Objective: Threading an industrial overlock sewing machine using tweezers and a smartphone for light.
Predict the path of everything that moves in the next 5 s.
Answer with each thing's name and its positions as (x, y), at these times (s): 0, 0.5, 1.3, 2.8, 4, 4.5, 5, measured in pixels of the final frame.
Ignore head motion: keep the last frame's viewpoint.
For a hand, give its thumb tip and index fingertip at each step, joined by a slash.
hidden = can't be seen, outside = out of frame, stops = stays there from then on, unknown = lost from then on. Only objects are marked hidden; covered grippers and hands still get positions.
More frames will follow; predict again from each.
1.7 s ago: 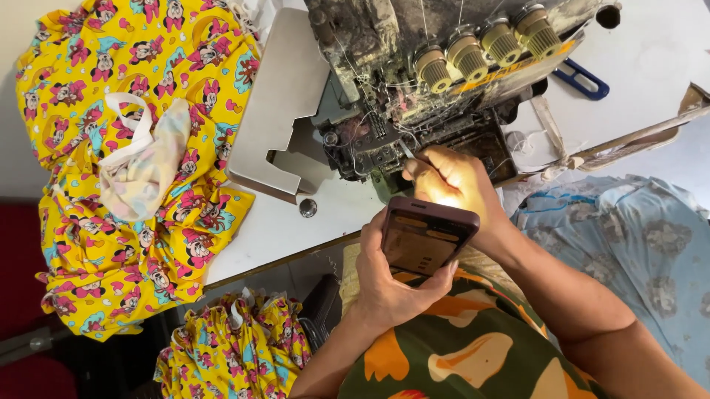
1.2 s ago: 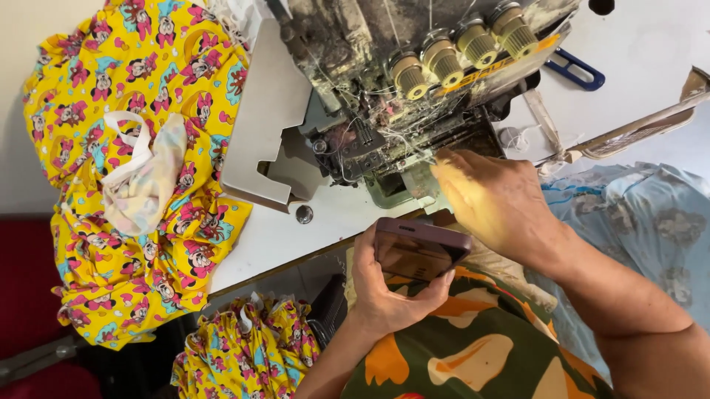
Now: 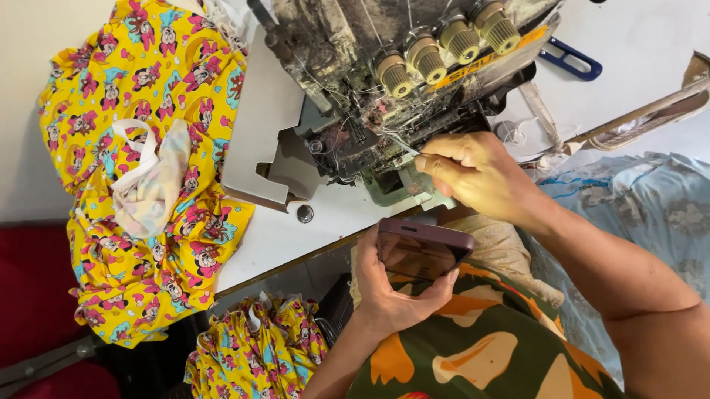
smartphone in a purple case: (422, 250) (418, 251) (439, 258) (435, 258) (429, 266) (418, 272) (414, 272)
metal tweezers: (419, 154) (418, 155) (443, 151) hidden (423, 154) (421, 164) (427, 166)
left hand: (451, 271)/(415, 226) (447, 275)/(402, 222) (462, 275)/(393, 225) (459, 276)/(393, 227) (427, 269)/(407, 243) (428, 290)/(369, 247) (423, 290)/(366, 248)
right hand: (418, 160)/(437, 191) (415, 164)/(444, 194) (451, 160)/(475, 178) (444, 159)/(446, 163) (426, 162)/(437, 175) (425, 169)/(456, 181) (463, 167)/(433, 156)

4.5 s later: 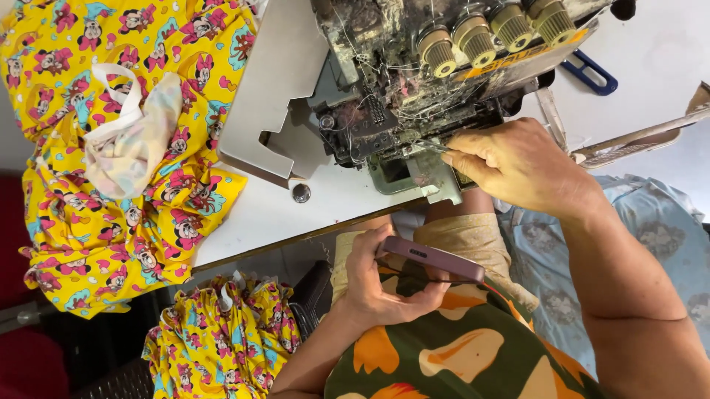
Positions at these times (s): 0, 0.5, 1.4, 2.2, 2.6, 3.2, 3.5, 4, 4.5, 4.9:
smartphone in a purple case: (429, 262) (425, 261) (425, 262) (434, 194) (431, 172) (424, 176) (421, 176) (416, 178) (413, 176) (411, 210)
metal tweezers: (445, 151) (445, 155) (445, 130) (445, 129) (420, 124) (421, 123) (425, 113) (414, 128) (411, 128) (426, 134)
left hand: (435, 281)/(383, 230) (429, 280)/(378, 231) (430, 285)/(378, 230) (434, 230)/(389, 160) (427, 215)/(390, 133) (420, 222)/(379, 137) (419, 220)/(373, 138) (419, 223)/(368, 142) (417, 223)/(366, 140) (417, 242)/(370, 172)
right hand: (448, 156)/(480, 172) (482, 160)/(454, 145) (461, 135)/(456, 147) (460, 140)/(466, 143) (482, 162)/(447, 120) (474, 160)/(455, 118) (463, 139)/(451, 118) (463, 172)/(450, 134) (463, 176)/(449, 124) (434, 142)/(438, 158)

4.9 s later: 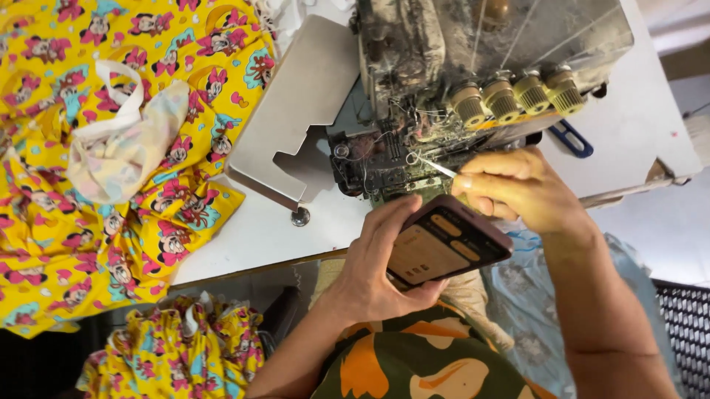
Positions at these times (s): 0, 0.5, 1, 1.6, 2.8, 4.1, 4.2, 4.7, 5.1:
smartphone in a purple case: (444, 244) (462, 271) (473, 282) (473, 272) (469, 267) (454, 264) (443, 256) (464, 229) (457, 220)
left hand: (442, 275)/(412, 204) (457, 308)/(434, 227) (466, 321)/(447, 232) (476, 308)/(436, 228) (477, 296)/(426, 226) (464, 295)/(411, 223) (457, 293)/(403, 216) (452, 261)/(434, 187) (440, 254)/(429, 177)
right hand: (459, 183)/(460, 197) (467, 170)/(465, 186) (452, 166)/(452, 180) (447, 168)/(450, 183) (451, 169)/(452, 182) (459, 178)/(459, 196) (468, 180)/(475, 200) (470, 233)/(484, 193) (466, 232)/(470, 177)

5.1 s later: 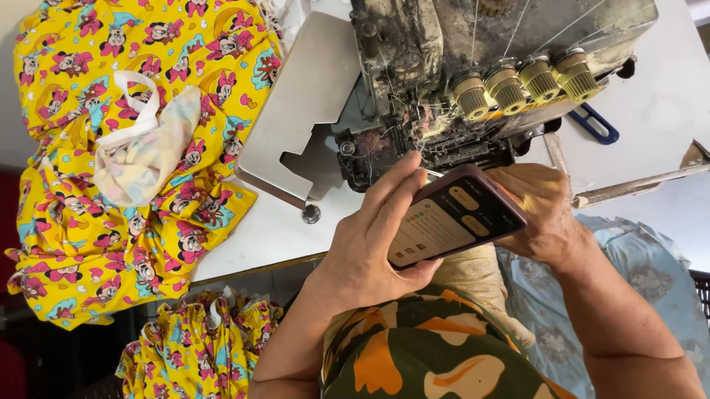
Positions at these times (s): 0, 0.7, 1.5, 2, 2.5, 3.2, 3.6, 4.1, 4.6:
smartphone in a purple case: (453, 217) (449, 218) (448, 201) (444, 207) (409, 224) (447, 246) (446, 250) (445, 253) (445, 256)
metal tweezers: (438, 174) (457, 174) (480, 175) (480, 175) (468, 179) (449, 169) (443, 172) stops
left hand: (439, 252)/(421, 174) (443, 259)/(409, 171) (487, 264)/(453, 237) (487, 274)/(431, 150) (442, 285)/(392, 180) (456, 284)/(408, 207) (458, 284)/(403, 209) stops
right hand: (465, 230)/(469, 172) (457, 229)/(466, 181) (491, 187)/(496, 176) (496, 181)/(497, 172) (474, 193)/(476, 202) (449, 179)/(452, 200) (440, 181)/(441, 198) stops

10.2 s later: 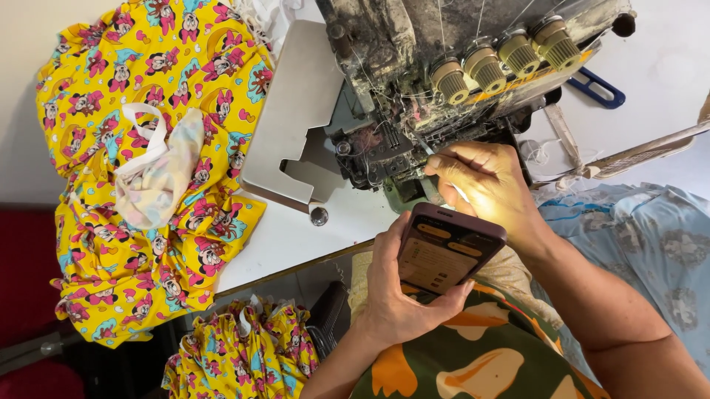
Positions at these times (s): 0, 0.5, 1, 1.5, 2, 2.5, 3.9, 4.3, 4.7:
smartphone in a purple case: (446, 250) (437, 262) (445, 264) (437, 257) (435, 255) (428, 260) (419, 262) stops
metal tweezers: (434, 157) (476, 189) (560, 215) (599, 180) (593, 187) (497, 176) (437, 187) (436, 180) (440, 176)
left hand: (464, 284)/(402, 215) (458, 298)/(390, 225) (466, 300)/(393, 227) (464, 291)/(386, 223) (464, 289)/(389, 223) (457, 293)/(382, 226) (448, 294)/(368, 230) stops
right hand: (434, 161)/(431, 180) (482, 199)/(469, 176) (642, 314)/(549, 188) (571, 193)/(575, 160) (555, 183)/(565, 162) (456, 162)/(470, 150) (428, 146)/(423, 158) (425, 147)/(419, 152) (427, 140)/(422, 150)

